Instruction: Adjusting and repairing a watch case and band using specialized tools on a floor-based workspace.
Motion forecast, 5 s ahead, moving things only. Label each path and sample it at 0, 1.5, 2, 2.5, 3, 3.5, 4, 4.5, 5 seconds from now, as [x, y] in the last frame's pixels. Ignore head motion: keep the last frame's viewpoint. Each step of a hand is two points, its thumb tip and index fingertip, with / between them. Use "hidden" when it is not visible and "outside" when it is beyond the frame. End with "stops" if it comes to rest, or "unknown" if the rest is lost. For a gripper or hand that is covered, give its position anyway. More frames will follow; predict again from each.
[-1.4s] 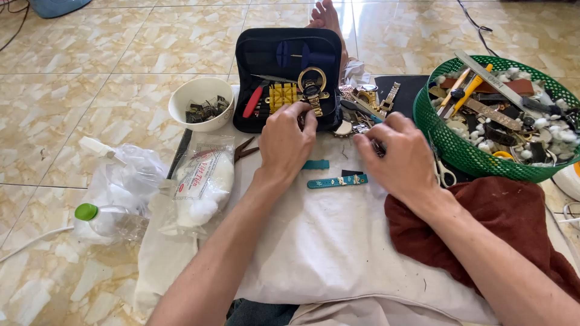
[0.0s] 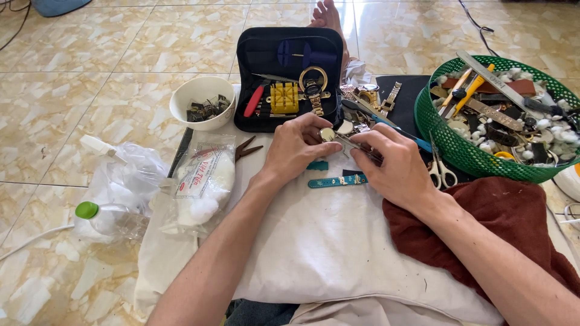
small silver watch case: [327, 135] [290, 115] [311, 122] [311, 122] [317, 124] [314, 121] [317, 123] [327, 130] [333, 134]
metal tweezers: [355, 145] [328, 122] [347, 129] [351, 132] [348, 134] [348, 131] [349, 130] [351, 141] [354, 139]
left hand: [339, 150]/[332, 128] [304, 117]/[293, 104] [327, 122]/[329, 112] [323, 117]/[327, 115] [335, 127]/[333, 115] [326, 121]/[330, 119] [323, 122]/[332, 117] [338, 143]/[332, 121] [341, 148]/[339, 125]
right hand: [354, 149]/[349, 138] [329, 125]/[327, 122] [355, 135]/[346, 128] [359, 140]/[353, 130] [357, 142]/[351, 132] [360, 140]/[353, 130] [359, 139]/[355, 127] [358, 144]/[346, 138] [363, 142]/[354, 138]

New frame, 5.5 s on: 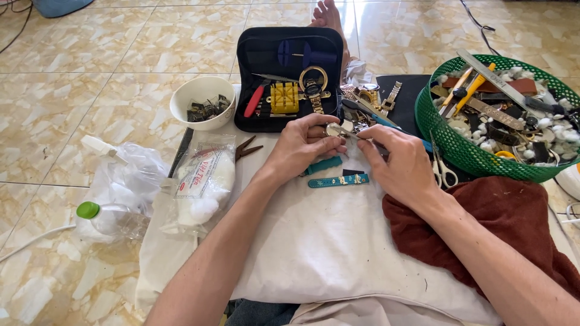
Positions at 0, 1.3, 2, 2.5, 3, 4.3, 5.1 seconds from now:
left hand: [339, 141]/[340, 121] [339, 140]/[339, 119] [335, 134]/[336, 115] [334, 129]/[337, 113] [337, 138]/[336, 120] [333, 128]/[333, 120] [332, 128]/[335, 122]

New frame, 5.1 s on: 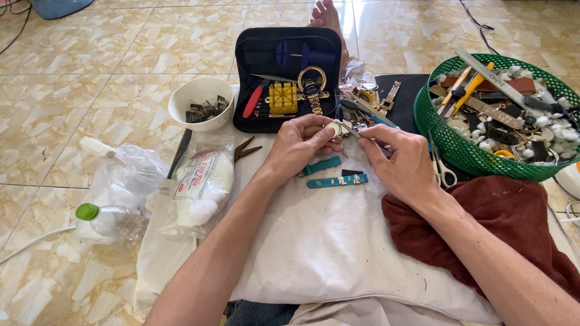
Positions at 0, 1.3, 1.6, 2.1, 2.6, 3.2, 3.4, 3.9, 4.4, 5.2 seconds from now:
left hand: [331, 128]/[334, 121] [334, 132]/[336, 125] [332, 130]/[335, 124] [332, 132]/[333, 124] [339, 138]/[327, 133] [342, 150]/[336, 128] [342, 152]/[336, 127] [342, 150]/[337, 125] [343, 146]/[336, 124] [339, 138]/[336, 121]

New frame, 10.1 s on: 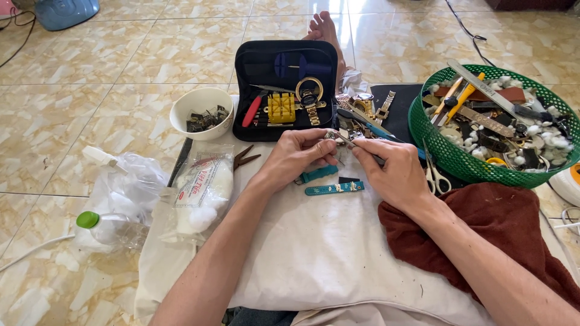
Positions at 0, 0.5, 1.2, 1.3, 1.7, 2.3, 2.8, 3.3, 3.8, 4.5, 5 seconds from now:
left hand: [332, 142]/[334, 132] [333, 144]/[334, 132] [336, 147]/[335, 129] [335, 146]/[334, 129] [334, 145]/[333, 129] [334, 141]/[332, 124] [339, 149]/[337, 130] [339, 154]/[335, 130] [339, 156]/[335, 130] [336, 158]/[335, 130] [337, 148]/[335, 128]

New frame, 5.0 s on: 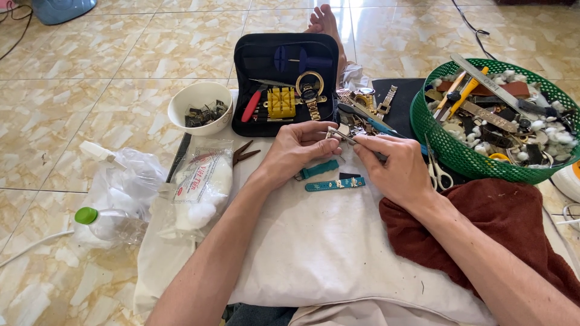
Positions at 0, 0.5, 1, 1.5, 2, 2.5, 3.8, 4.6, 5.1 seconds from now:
left hand: [338, 144]/[337, 124] [337, 151]/[335, 124] [338, 149]/[339, 126] [338, 145]/[337, 126] [337, 148]/[336, 123] [338, 144]/[338, 125] [338, 155]/[337, 121] [337, 156]/[342, 132] [327, 130]/[340, 128]

